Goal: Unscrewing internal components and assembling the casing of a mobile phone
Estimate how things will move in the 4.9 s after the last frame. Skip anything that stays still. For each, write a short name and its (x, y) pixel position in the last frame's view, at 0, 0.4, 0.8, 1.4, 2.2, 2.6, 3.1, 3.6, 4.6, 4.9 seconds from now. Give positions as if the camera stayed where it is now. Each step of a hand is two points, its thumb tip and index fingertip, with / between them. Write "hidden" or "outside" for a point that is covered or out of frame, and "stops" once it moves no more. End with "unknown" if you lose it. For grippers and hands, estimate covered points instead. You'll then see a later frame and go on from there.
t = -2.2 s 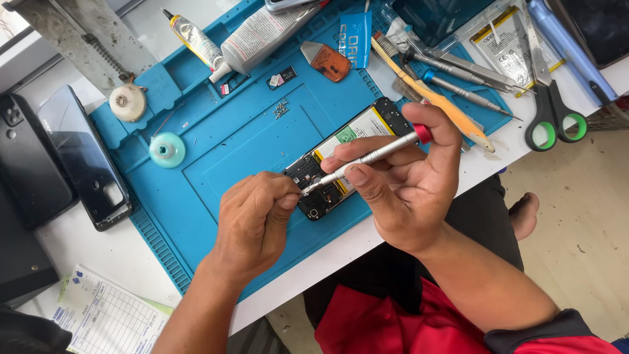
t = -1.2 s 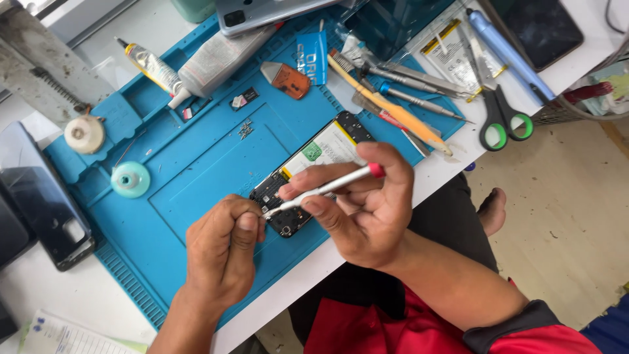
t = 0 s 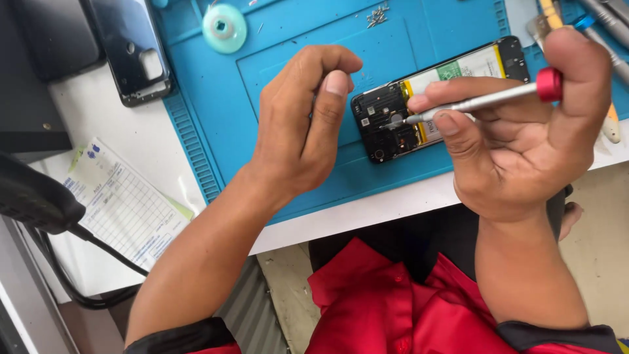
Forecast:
silver precision screwdriver with red cap: (474, 104) (450, 115) (418, 132) (424, 117) hidden hidden hidden hidden (509, 95) (515, 87)
left hand: (337, 78)/(356, 68) (336, 79)/(357, 65) (339, 80)/(360, 66) (347, 81)/(364, 68) (351, 93)/(351, 91) (325, 118)/(348, 101) (331, 120)/(350, 102) (336, 140)/(356, 104) (389, 114)/(388, 107) (394, 121)/(390, 115)
right hand: (450, 113)/(552, 40) (428, 118)/(510, 57) (408, 142)/(441, 92) (416, 129)/(446, 73) (399, 127)/(428, 100) (400, 130)/(394, 116) (409, 134)/(398, 121) (382, 141)/(397, 116) (481, 112)/(553, 36) (487, 103)/(575, 24)

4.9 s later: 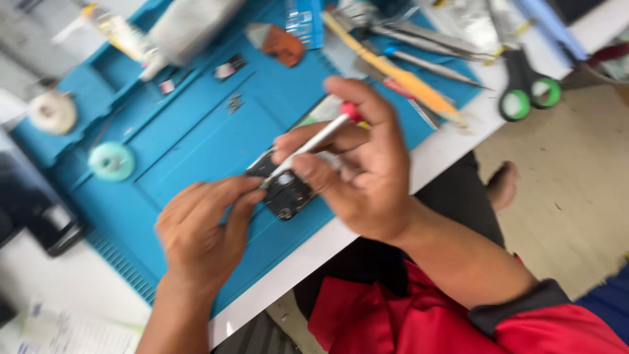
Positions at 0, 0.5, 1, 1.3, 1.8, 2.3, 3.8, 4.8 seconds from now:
silver precision screwdriver with red cap: (313, 144) (309, 143) (326, 140) (328, 139) (322, 147) (277, 146) (208, 155) hidden
left hand: (261, 189)/(256, 185) (238, 186)/(242, 192) (238, 184)/(231, 187) (243, 181)/(239, 181) (248, 179)/(248, 177) (166, 183)/(176, 154) (171, 185)/(181, 152) (227, 179)/(226, 191)
right hand: (298, 164)/(330, 85) (299, 161)/(321, 80) (315, 159)/(345, 83) (317, 157)/(349, 83) (309, 167)/(337, 94) (264, 149)/(275, 102) (204, 174)/(189, 119) (227, 163)/(210, 151)

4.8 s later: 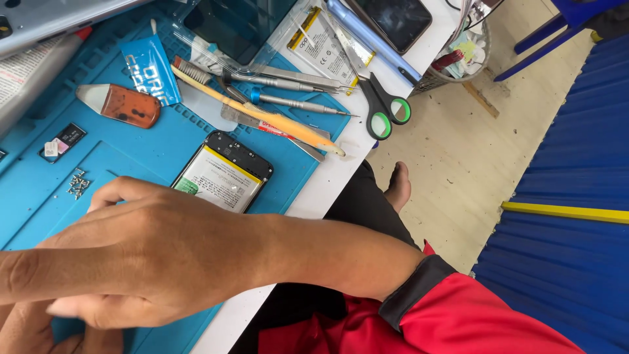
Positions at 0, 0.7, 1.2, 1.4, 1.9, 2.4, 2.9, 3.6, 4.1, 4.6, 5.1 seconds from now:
silver precision screwdriver with red cap: hidden hidden hidden hidden (64, 261) (106, 253) (135, 212) (120, 252) (119, 256) (121, 229) (114, 235)
left hand: (92, 279)/(94, 295) (97, 282)/(102, 263) (104, 276)/(98, 286) (97, 271)/(102, 288) (91, 286)/(96, 290) (67, 320)/(79, 322) (70, 307)/(69, 311) (92, 293)/(87, 297) (103, 295)/(104, 292) (104, 292)/(75, 265) (106, 291)/(77, 261)
right hand: (79, 266)/(36, 268) (82, 256)/(22, 251) (80, 260)/(25, 257) (80, 263)/(16, 255) (74, 268)/outside (92, 293)/(74, 176) (109, 224)/(137, 121) (115, 258)/(93, 197) (114, 258)/(81, 208) (113, 228)/(85, 190) (123, 240)/(71, 206)

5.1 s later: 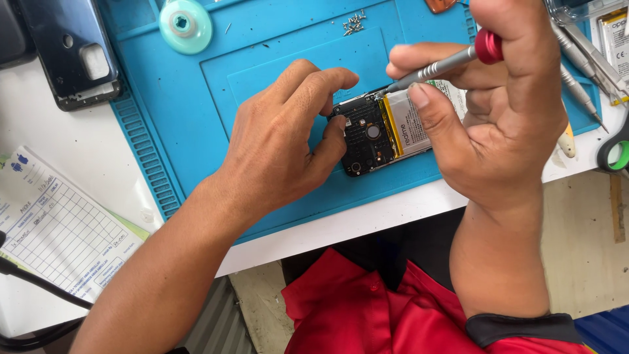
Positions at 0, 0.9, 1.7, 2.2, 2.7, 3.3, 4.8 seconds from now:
silver precision screwdriver with red cap: (439, 68) (451, 59) hidden hidden (486, 65) (478, 71) (495, 71)
left hand: (331, 119)/(351, 76) (305, 87)/(326, 54) (276, 101)/(256, 66) (275, 96)/(255, 71) (369, 118)/(363, 103) (368, 119)/(360, 116) (350, 103)/(361, 106)
right hand: (415, 82)/(478, 11) (436, 69)/outside (375, 75)/(467, 5) (408, 68)/outside (434, 81)/outside (432, 81)/outside (460, 67)/(612, 6)

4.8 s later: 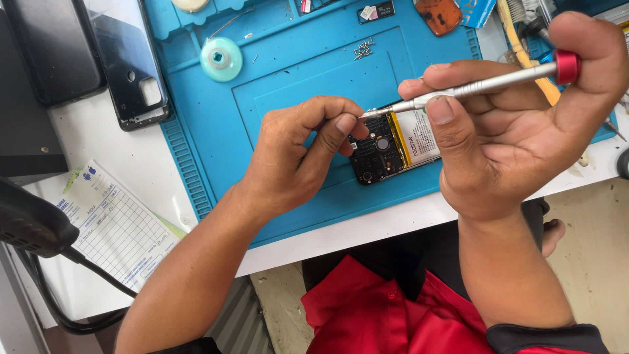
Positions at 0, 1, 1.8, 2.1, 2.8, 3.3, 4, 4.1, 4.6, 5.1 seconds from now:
silver precision screwdriver with red cap: (470, 89) (468, 93) (440, 91) (438, 90) (439, 89) (440, 89) (449, 94) (452, 93) (483, 86) (477, 86)
left hand: (349, 120)/(361, 121) (351, 122)/(364, 104) (344, 117)/(349, 89) (345, 118)/(352, 88) (345, 118)/(355, 91) (342, 117)/(356, 92) (371, 140)/(363, 125) (371, 140)/(364, 128) (351, 123)/(358, 127) (350, 125)/(361, 127)
right hand: (441, 86)/(561, 33) (436, 90)/(546, 30) (419, 104)/(466, 40) (410, 104)/(458, 43) (416, 96)/(467, 38) (427, 102)/(462, 38) (412, 97)/(498, 32) (412, 97)/(501, 33) (447, 85)/(570, 40) (432, 87)/(559, 22)

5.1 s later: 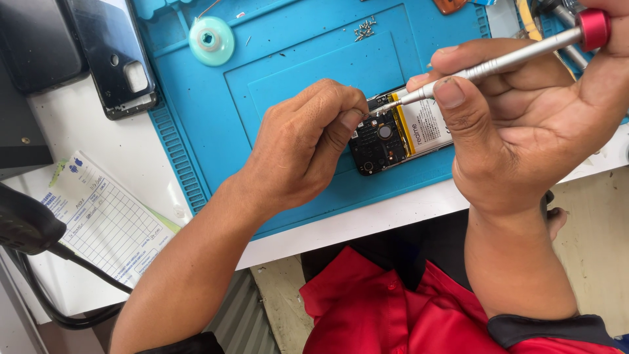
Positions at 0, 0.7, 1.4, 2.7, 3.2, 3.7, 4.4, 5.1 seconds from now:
silver precision screwdriver with red cap: (490, 68) (492, 75) (441, 100) (450, 90) (465, 92) (468, 96) (499, 85) (481, 86)
left hand: (352, 113)/(363, 114) (356, 114)/(371, 99) (348, 110)/(365, 92) (354, 117)/(372, 94) (377, 134)/(377, 119) (376, 134)/(375, 129) (355, 124)/(366, 127) (359, 122)/(371, 119)
right hand: (441, 70)/outside (442, 78)/outside (421, 112)/(459, 49) (427, 106)/(472, 30) (437, 95)/(522, 17) (431, 102)/(518, 24) (464, 84)/(572, 11) (443, 92)/(553, 9)

